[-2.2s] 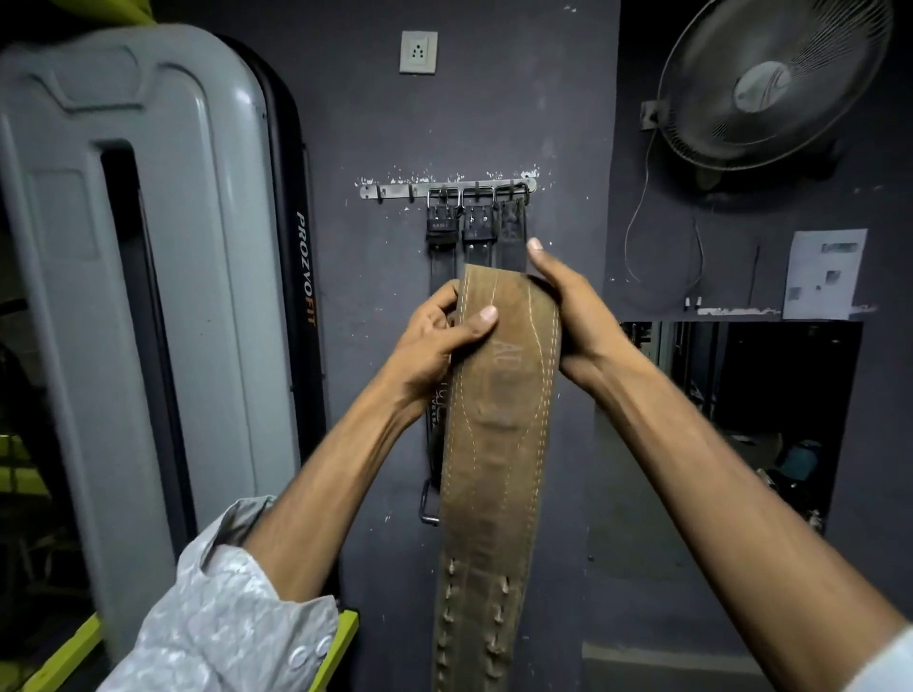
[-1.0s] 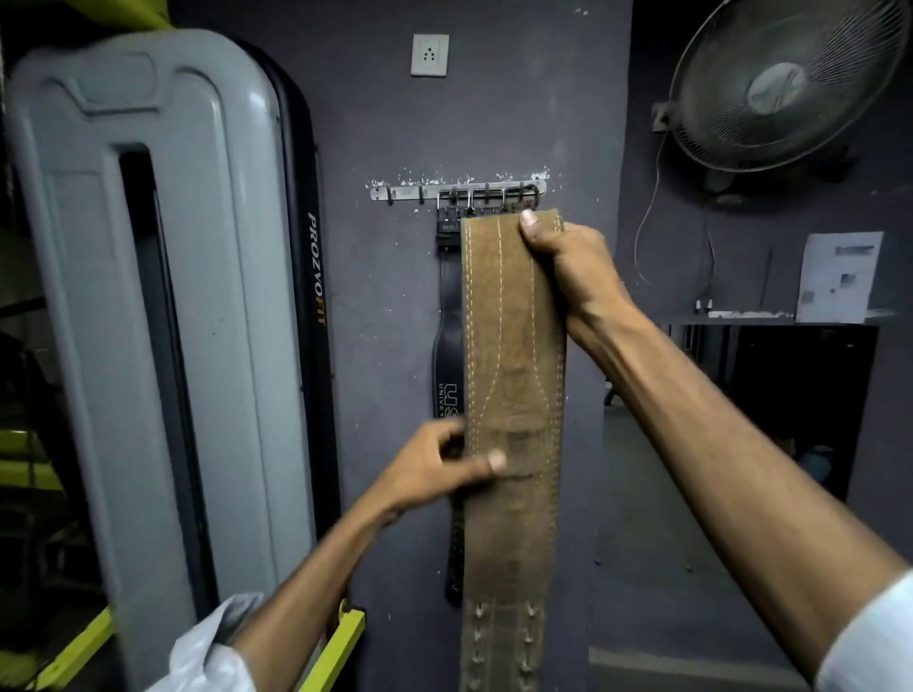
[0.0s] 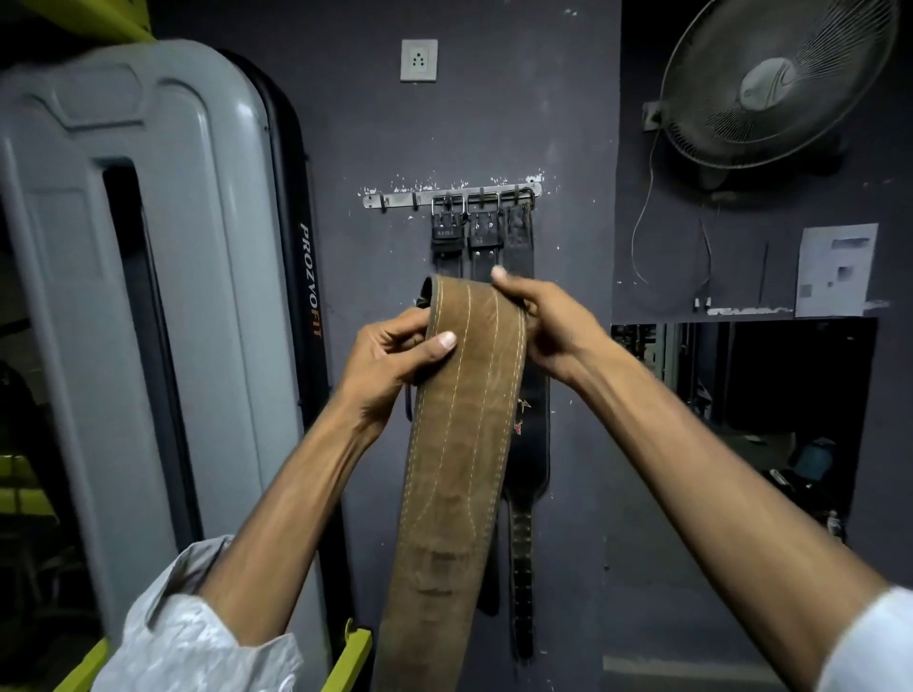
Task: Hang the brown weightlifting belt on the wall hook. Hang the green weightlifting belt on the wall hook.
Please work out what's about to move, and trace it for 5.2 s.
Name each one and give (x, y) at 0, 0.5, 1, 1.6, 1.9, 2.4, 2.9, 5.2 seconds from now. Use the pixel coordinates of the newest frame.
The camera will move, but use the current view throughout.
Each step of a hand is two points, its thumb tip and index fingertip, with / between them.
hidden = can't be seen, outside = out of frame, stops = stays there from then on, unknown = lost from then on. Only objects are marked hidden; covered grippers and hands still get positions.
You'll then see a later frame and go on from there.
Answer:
brown leather weightlifting belt: (454, 464) (461, 451) (482, 427) (484, 401) (467, 367) (428, 329) (421, 320) hidden
left hand: (450, 342)/(454, 314) (420, 290)/(423, 293) (471, 329)/(471, 307) (443, 271)/(451, 281) (417, 260)/(414, 257) (404, 224)/(391, 211) (403, 214)/(394, 202) unknown
right hand: (485, 271)/(473, 295) (457, 324)/(453, 317) (519, 238)/(499, 262) (491, 268)/(480, 271) (450, 245)/(453, 238) (427, 214)/(441, 208) (423, 209)/(434, 218) unknown

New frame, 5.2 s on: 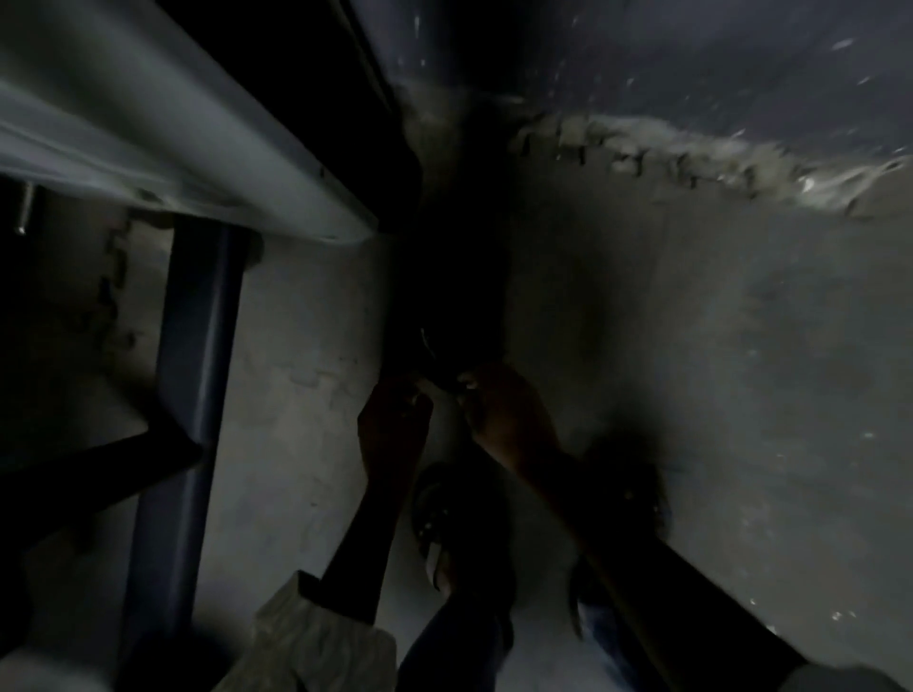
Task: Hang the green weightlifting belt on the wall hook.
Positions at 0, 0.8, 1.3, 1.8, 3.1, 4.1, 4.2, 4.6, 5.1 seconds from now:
green weightlifting belt: (445, 321) (508, 364) hidden hidden hidden hidden hidden hidden hidden

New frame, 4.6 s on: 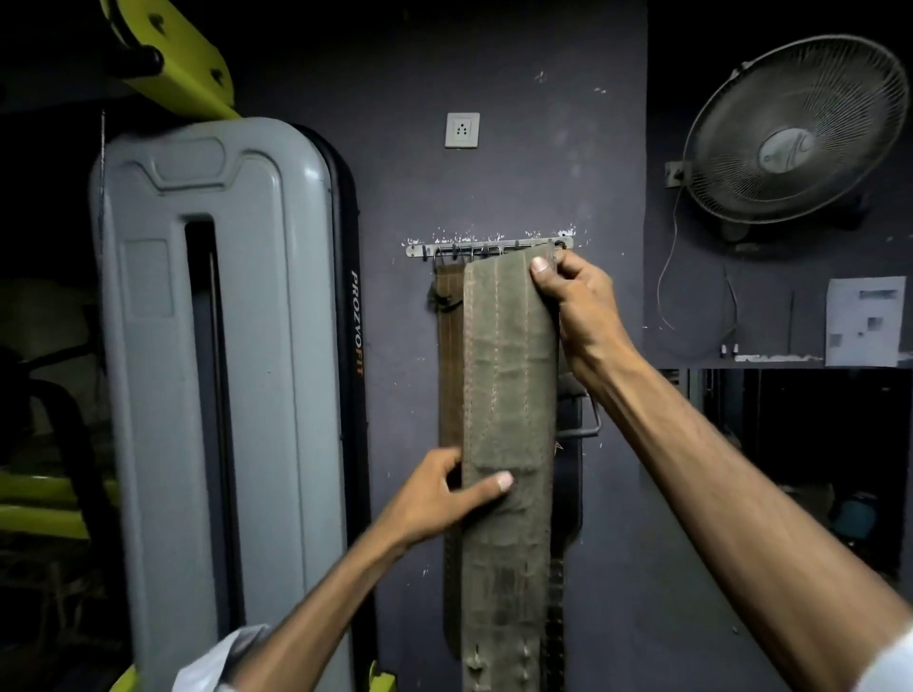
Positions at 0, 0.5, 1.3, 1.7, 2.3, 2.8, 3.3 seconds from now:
green weightlifting belt: (508, 435) (509, 465) (478, 475) (508, 461) (497, 440) (445, 381) (430, 349)
left hand: (507, 475)/(506, 463) (500, 287)/(499, 287) (465, 294)/(467, 307) (480, 360)/(478, 330) (467, 307)/(440, 300) (423, 287)/(403, 269) (422, 258)/(411, 243)
right hand: (531, 267)/(521, 265) (517, 378)/(520, 355) (491, 343)/(487, 320) (526, 287)/(519, 301) (504, 304)/(501, 300) (453, 284)/(461, 280) (446, 259)/(454, 254)

